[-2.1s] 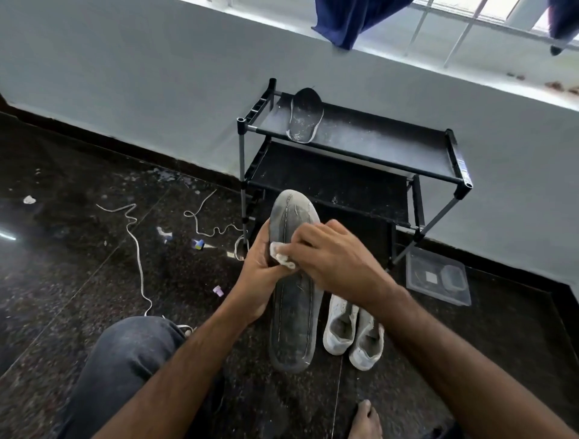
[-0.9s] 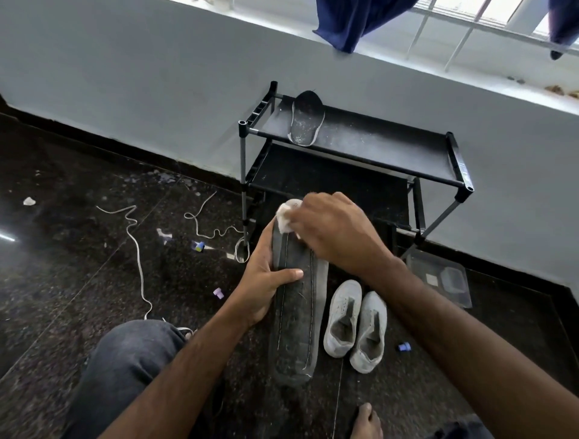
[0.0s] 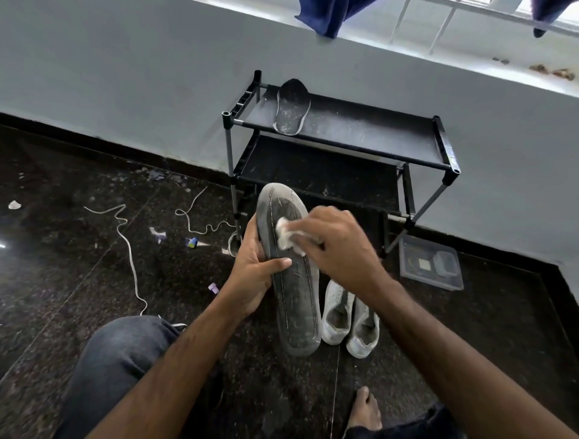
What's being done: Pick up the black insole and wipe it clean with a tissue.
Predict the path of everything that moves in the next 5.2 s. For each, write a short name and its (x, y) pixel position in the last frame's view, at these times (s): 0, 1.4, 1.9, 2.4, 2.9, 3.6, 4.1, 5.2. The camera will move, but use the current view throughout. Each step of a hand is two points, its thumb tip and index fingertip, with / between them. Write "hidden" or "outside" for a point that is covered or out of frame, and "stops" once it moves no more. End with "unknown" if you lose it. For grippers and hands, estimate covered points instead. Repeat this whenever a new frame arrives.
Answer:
black insole with grey underside: (291, 269) (281, 262) (277, 266) (282, 262) (274, 250) (267, 229) (270, 231) (269, 225)
crumpled white tissue: (286, 234) (293, 312) (279, 285) (294, 215) (298, 364) (269, 344) (270, 332) (294, 318)
left hand: (294, 262)/(276, 211) (263, 235)/(269, 224) (260, 233)/(267, 221) (281, 235)/(277, 216) (264, 227)/(274, 211) (251, 229)/(279, 225) (252, 232)/(284, 230) (265, 225)/(283, 220)
right hand: (295, 234)/(287, 225) (303, 314)/(288, 309) (291, 293)/(276, 285) (305, 215)/(295, 208) (312, 355)/(299, 354) (279, 334)/(261, 332) (281, 323)/(261, 322) (311, 311)/(295, 307)

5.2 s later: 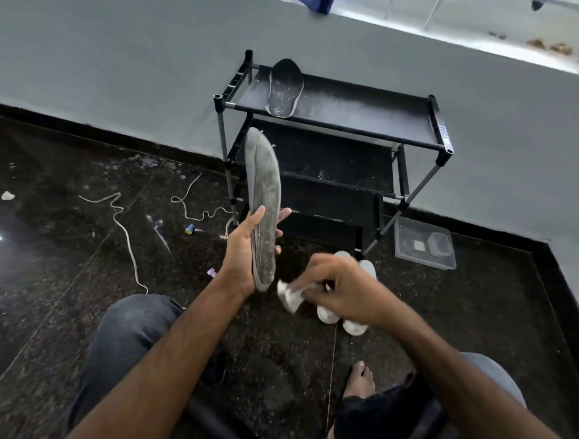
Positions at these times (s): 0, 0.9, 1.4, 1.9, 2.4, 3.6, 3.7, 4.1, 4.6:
black insole with grey underside: (264, 208) (243, 78) (243, 89) (243, 81) stops
black insole with grey underside: (285, 89) (285, 89) (285, 89) (287, 89) (288, 87) (321, 272) (317, 281) (309, 291) (301, 288)
crumpled white tissue: (289, 296) (318, 101) (313, 104) (327, 104) (336, 111) (355, 236) (350, 243) (340, 261) (339, 222)
left hand: (259, 207)/(277, 203) (227, 81)/(226, 59) (233, 84)/(231, 71) (273, 89)/(270, 79) (270, 96)/(274, 91) (309, 259)/(313, 259) (306, 262)/(312, 255) (282, 246)/(328, 259) (276, 242)/(321, 252)
right hand: (306, 289)/(290, 286) (322, 102)/(320, 97) (316, 105)/(314, 100) (329, 106)/(329, 101) (338, 113)/(337, 108) (358, 243)/(351, 231) (352, 249)/(348, 238) (342, 269)/(336, 259) (345, 233)/(340, 220)

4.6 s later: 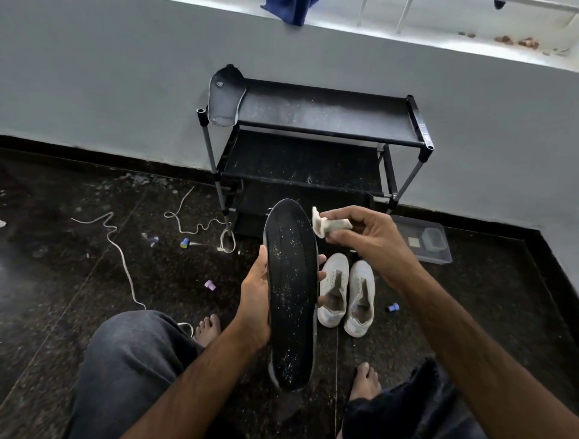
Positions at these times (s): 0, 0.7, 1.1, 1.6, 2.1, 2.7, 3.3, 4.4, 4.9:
black insole with grey underside: (292, 291) (263, 278) (260, 277) (261, 277) (254, 274) (250, 272) (253, 271) (255, 268) (259, 268)
crumpled white tissue: (324, 224) (265, 208) (261, 208) (249, 235) (239, 245) (242, 223) (266, 170) (250, 224) (245, 238)
left hand: (265, 248)/(311, 254) (238, 244)/(286, 250) (236, 241)/(283, 247) (238, 239)/(284, 248) (226, 235)/(279, 242) (221, 230)/(268, 225) (222, 231)/(279, 236) (230, 229)/(281, 244) (232, 233)/(275, 240)
right hand: (331, 233)/(325, 221) (276, 203)/(272, 210) (270, 206)/(268, 210) (256, 230)/(254, 236) (243, 243)/(242, 246) (250, 224)/(252, 229) (272, 169)/(267, 171) (259, 220)/(256, 227) (252, 235)/(246, 240)

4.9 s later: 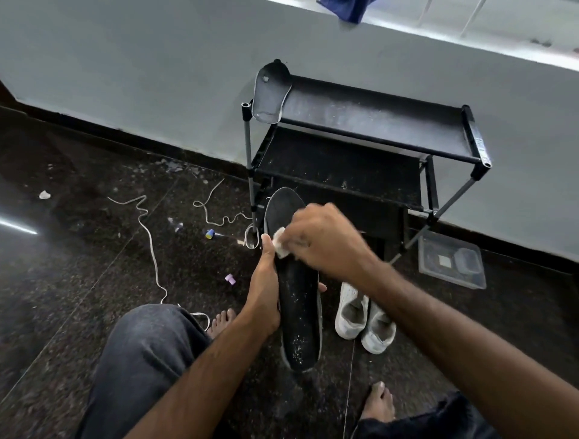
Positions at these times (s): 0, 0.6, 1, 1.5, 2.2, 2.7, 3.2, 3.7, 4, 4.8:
black insole with grey underside: (297, 279) (282, 268) (283, 272) (283, 269) (289, 265) (285, 263) (288, 262) (284, 246) (299, 256) (297, 256)
crumpled white tissue: (280, 243) (281, 246) (274, 255) (268, 241) (317, 187) (321, 293) (342, 330) (284, 265) (306, 230) (314, 289)
left hand: (268, 236)/(310, 248) (255, 235)/(300, 239) (254, 234)/(300, 239) (252, 237)/(294, 238) (260, 236)/(300, 238) (256, 232)/(304, 242) (257, 232)/(302, 238) (264, 234)/(305, 238) (269, 233)/(312, 234) (269, 232)/(313, 239)
right hand: (288, 241)/(281, 245) (288, 254)/(287, 258) (285, 261)/(284, 266) (276, 246)/(275, 251) (322, 187)/(315, 188) (320, 285)/(314, 294) (337, 319)/(333, 320) (295, 265)/(284, 272) (312, 232)/(305, 226) (320, 284)/(315, 291)

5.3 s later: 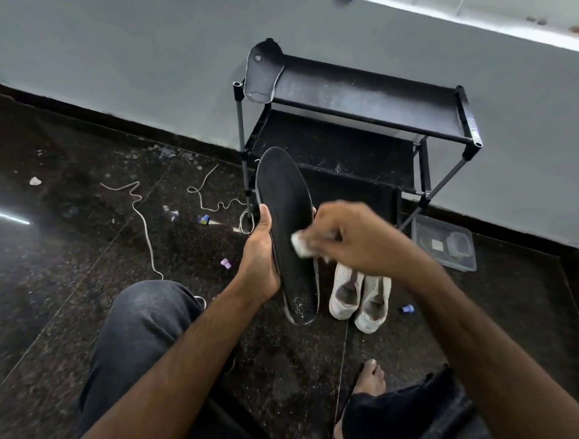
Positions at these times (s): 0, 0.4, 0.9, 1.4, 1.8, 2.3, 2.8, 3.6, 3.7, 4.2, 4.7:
black insole with grey underside: (289, 234) (289, 236) (290, 244) (296, 245) (291, 231) (288, 223) (290, 220) (286, 208) stops
crumpled white tissue: (301, 243) (296, 267) (300, 237) (308, 235) (298, 217) (299, 224) (303, 234) (316, 316) (336, 331) (321, 334) (307, 309)
left hand: (263, 208)/(306, 216) (264, 211)/(308, 219) (265, 210)/(311, 221) (274, 209)/(315, 221) (283, 216)/(316, 221) (279, 214)/(317, 227) (278, 211)/(315, 223) (267, 215)/(303, 219) (266, 212)/(302, 216) stops
right hand: (307, 240)/(301, 248) (303, 264)/(306, 281) (307, 235)/(299, 236) (315, 235)/(303, 238) (308, 220)/(300, 216) (309, 225)/(300, 222) (313, 229)/(302, 235) (316, 297)/(316, 304) (342, 317)/(331, 324) (325, 321)/(318, 326) (314, 301)/(304, 306)

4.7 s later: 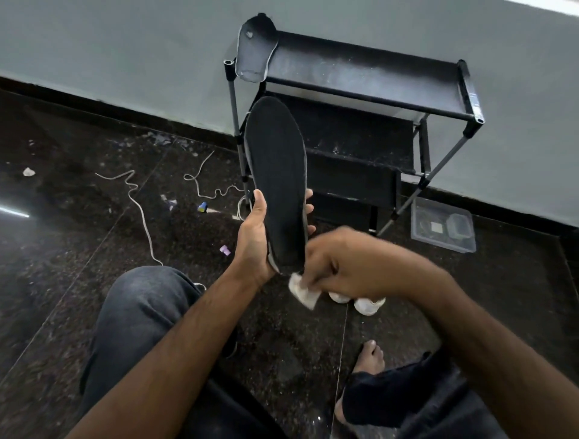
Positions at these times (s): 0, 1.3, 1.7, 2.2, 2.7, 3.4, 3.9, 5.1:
black insole with grey underside: (280, 186) (277, 181) (279, 181) (285, 189) (290, 191) (313, 206) (311, 239) (310, 248)
crumpled white tissue: (304, 291) (298, 328) (287, 296) (283, 291) (297, 310) (347, 207) (334, 194) (297, 197)
left hand: (258, 195)/(303, 199) (255, 191)/(296, 191) (258, 193)/(299, 195) (264, 196)/(308, 201) (268, 199)/(309, 203) (320, 218)/(306, 198) (315, 229)/(307, 187) (316, 234)/(311, 184)
right hand: (311, 282)/(301, 288) (310, 323)/(295, 325) (292, 290)/(285, 289) (295, 291)/(280, 287) (305, 298)/(289, 299) (345, 209)/(339, 203) (343, 198)/(340, 193) (308, 204)/(294, 190)

